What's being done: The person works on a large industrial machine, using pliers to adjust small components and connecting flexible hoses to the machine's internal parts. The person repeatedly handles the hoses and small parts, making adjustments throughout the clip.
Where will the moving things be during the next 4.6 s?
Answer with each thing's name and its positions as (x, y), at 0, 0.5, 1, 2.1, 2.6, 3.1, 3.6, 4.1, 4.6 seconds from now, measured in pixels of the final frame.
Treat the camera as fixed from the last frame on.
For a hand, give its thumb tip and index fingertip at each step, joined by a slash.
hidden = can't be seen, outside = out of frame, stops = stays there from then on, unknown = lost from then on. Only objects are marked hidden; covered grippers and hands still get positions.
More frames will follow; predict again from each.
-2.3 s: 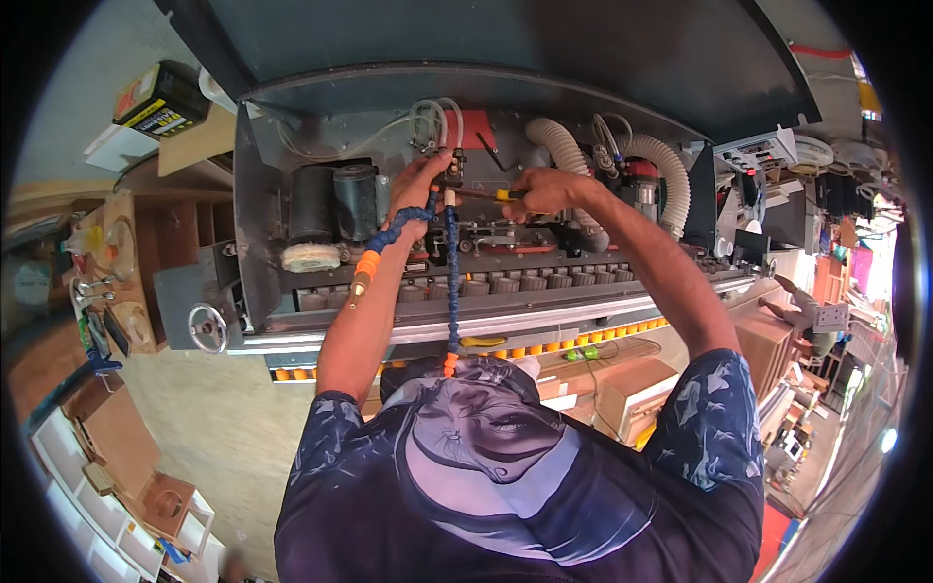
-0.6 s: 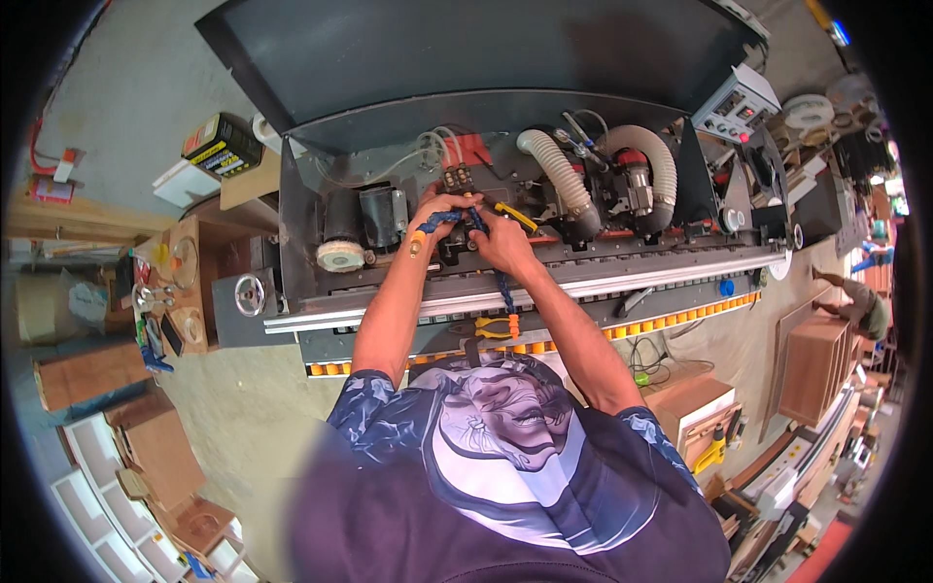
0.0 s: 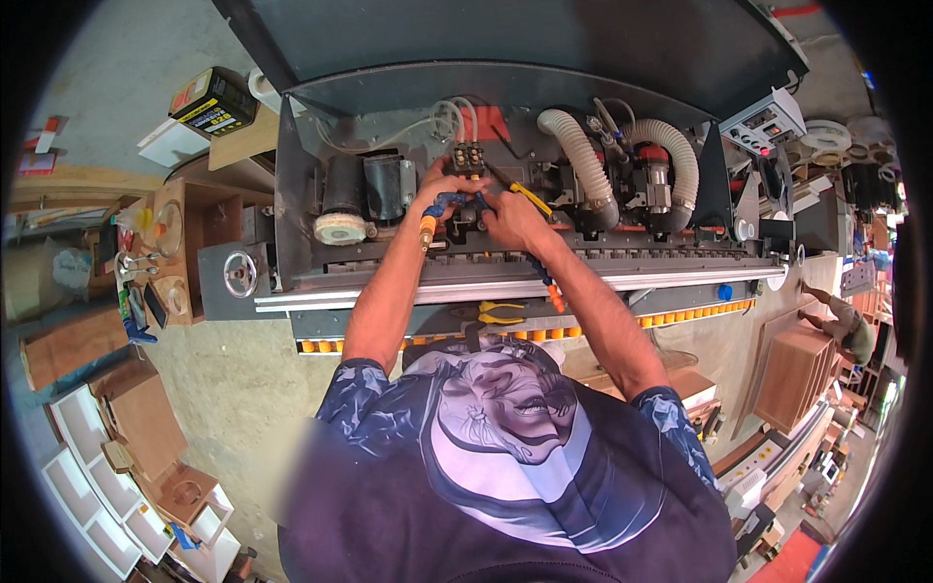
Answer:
blue segmented hose with orange nozzle: (531, 259) (532, 228) (500, 213) stops
left hand: (479, 182)/(459, 159) (475, 186)/(450, 158) (434, 177)/(425, 165) (568, 257)/(573, 243) (572, 260)/(574, 243) (571, 254)/(583, 242) stops
right hand: (485, 214)/(486, 200) (475, 208)/(487, 213) (496, 188)/(486, 209) (579, 313)/(579, 308) (570, 302)/(574, 301) (587, 265)/(595, 262) (588, 264)/(595, 261) (592, 266)/(602, 270) (592, 266)/(602, 266)

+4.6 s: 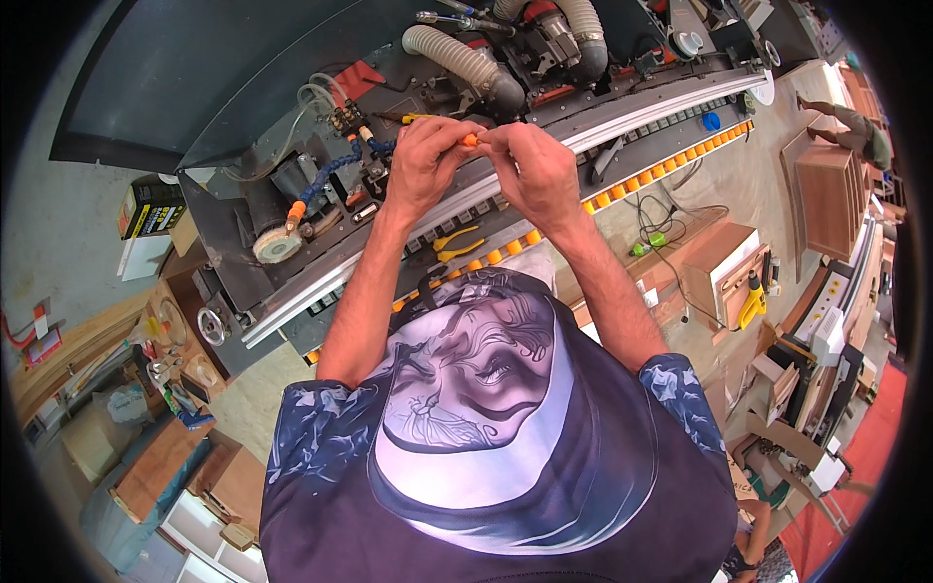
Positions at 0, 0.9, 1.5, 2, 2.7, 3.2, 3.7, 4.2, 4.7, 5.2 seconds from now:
left hand: (470, 147)/(476, 130) (478, 147)/(481, 131) (473, 146)/(475, 128) (479, 149)/(481, 129) (479, 150)/(479, 129) (480, 150)/(479, 131) (484, 153)/(484, 130) (481, 150)/(487, 113) (492, 147)/(500, 117) (492, 145)/(501, 125)
right hand: (492, 150)/(496, 144) (491, 146)/(492, 134) (489, 147)/(489, 134) (489, 149)/(492, 128) (491, 146)/(495, 142) (493, 147)/(495, 139) (515, 199)/(515, 192) (519, 194)/(523, 183) (514, 148)/(508, 132) (515, 140)/(526, 143)

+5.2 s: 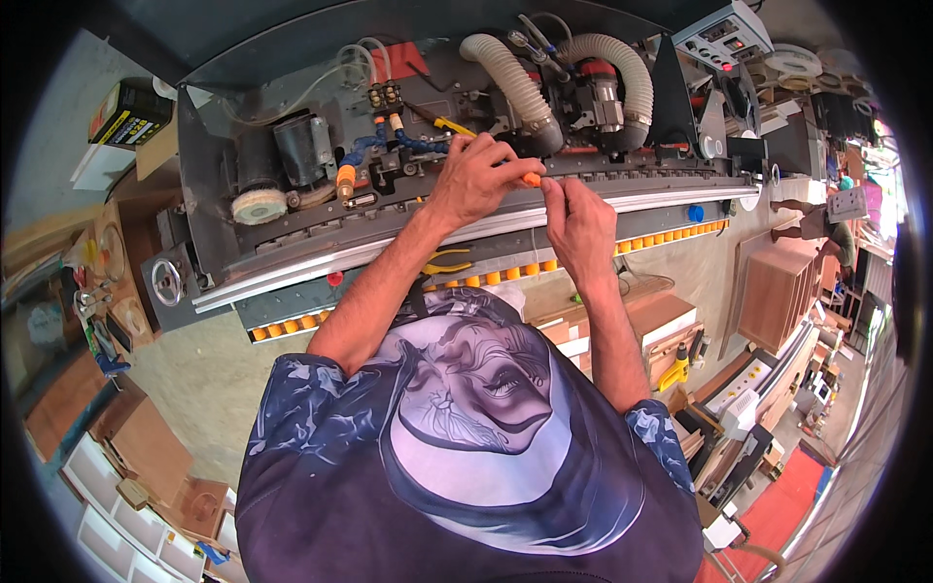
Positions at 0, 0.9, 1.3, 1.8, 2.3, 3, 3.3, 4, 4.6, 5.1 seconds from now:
left hand: (520, 184)/(539, 170) (516, 184)/(538, 168) (517, 183)/(537, 167) (513, 180)/(538, 167) (519, 184)/(537, 169) (517, 184)/(534, 172) (520, 183)/(536, 171) (509, 183)/(531, 170) (512, 184)/(532, 171) (491, 178)/(513, 162)
right hand: (547, 190)/(555, 195) (546, 180)/(552, 192) (544, 180)/(554, 188) (535, 182)/(551, 188) (532, 188)/(540, 191) (539, 184)/(548, 184) (536, 187)/(545, 194) (536, 185)/(547, 182) (537, 184)/(550, 184) (508, 186)/(526, 174)

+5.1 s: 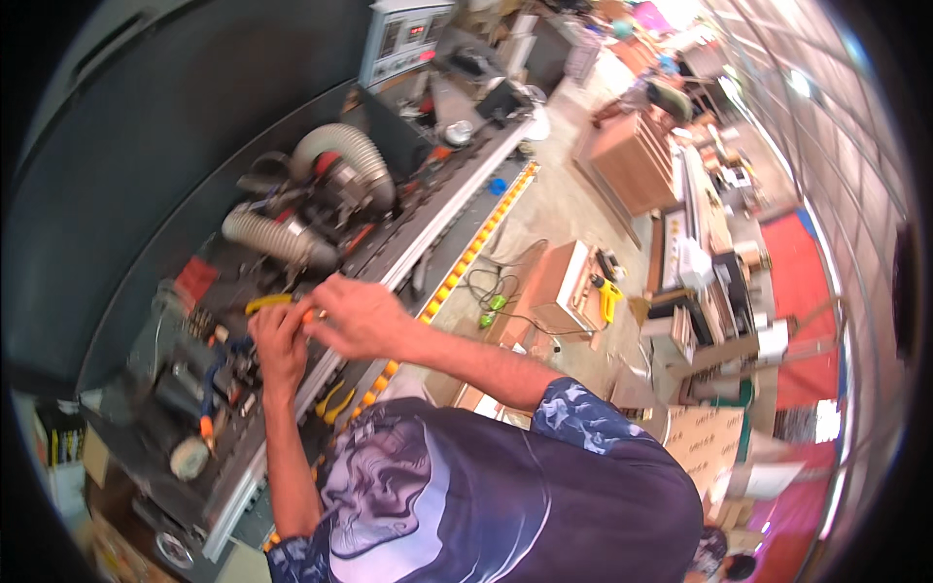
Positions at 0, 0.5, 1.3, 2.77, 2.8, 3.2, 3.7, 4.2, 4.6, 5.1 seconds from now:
blue segmented hose with orange nozzle: (245, 347) (245, 345) (242, 348) (245, 342) (245, 344) (255, 344) (283, 324) (270, 350) (277, 356) (284, 357)
blue segmented hose with orange nozzle: (210, 391) (210, 391) (210, 391) (210, 391) (210, 391) (210, 391) (210, 391) (206, 414) (219, 420) (219, 420)
left hand: (307, 325)/(310, 302) (303, 322)/(305, 308) (302, 319)/(301, 309) (313, 317)/(308, 300) (315, 317)/(309, 299) (316, 326)/(303, 319) (296, 329)/(280, 307) (212, 414)/(205, 397) (186, 356)/(178, 341) (202, 352)/(195, 335)
right hand: (313, 328)/(319, 308) (312, 317)/(322, 318) (311, 330)/(324, 315) (316, 317)/(327, 316) (318, 317)/(328, 316) (317, 334)/(308, 310) (307, 324)/(303, 315) (303, 360)/(301, 345) (311, 356)/(315, 351) (317, 352)/(328, 362)

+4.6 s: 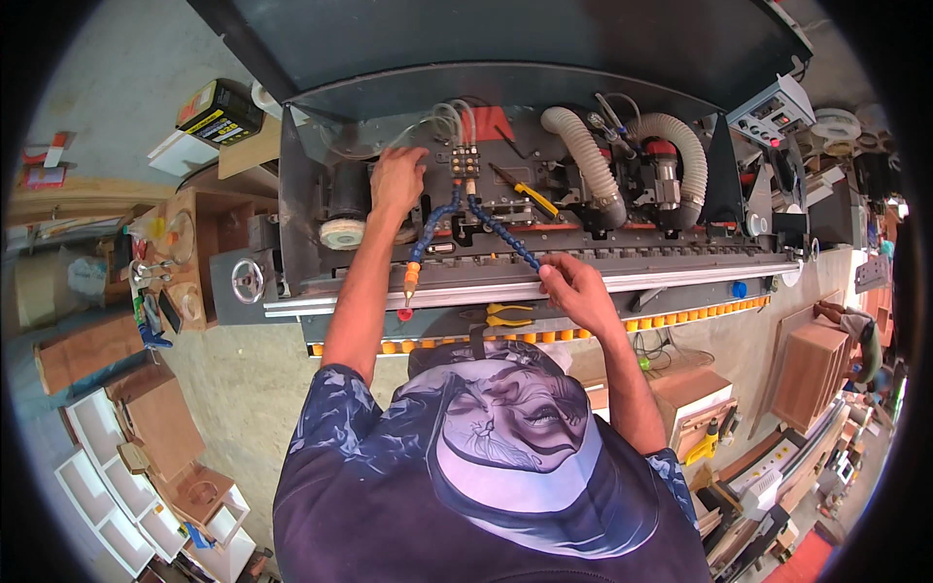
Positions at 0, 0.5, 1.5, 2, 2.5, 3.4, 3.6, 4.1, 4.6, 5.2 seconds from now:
clear plastic air tube with connector: (401, 136) (401, 136) (401, 136) (403, 129) (403, 132) (396, 117) (394, 117) (400, 127) (402, 130) (389, 131)
left hand: (420, 167)/(423, 151) (432, 177)/(438, 160) (434, 176)/(442, 160) (422, 155)/(419, 148) (417, 159)/(412, 154) (424, 123)/(417, 115) (419, 123)/(413, 116) (418, 136)/(411, 127) (413, 140)/(413, 134) (485, 178)/(485, 162)
right hand: (543, 269)/(542, 267) (549, 271)/(545, 284) (534, 196)/(535, 197) (450, 134)/(442, 129) (441, 143)/(441, 147) (431, 113)/(433, 112) (427, 114)/(430, 114) (425, 126)/(430, 124) (425, 133)/(425, 131) (438, 141)/(438, 137)

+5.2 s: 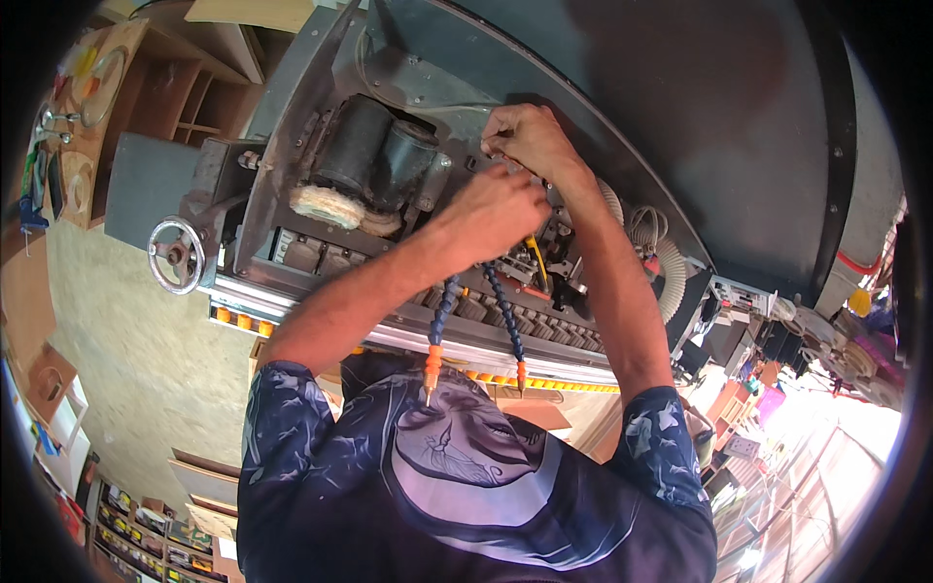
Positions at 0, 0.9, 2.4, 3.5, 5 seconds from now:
left hand: (520, 228)/(529, 212) (521, 220)/(521, 209) (521, 225)/(522, 213) (522, 225)/(525, 212) (558, 188)/(556, 185)
right hand: (490, 145)/(491, 139) (493, 165)/(481, 159) (489, 161)/(483, 154) (479, 161)/(489, 154) (501, 145)/(507, 137)

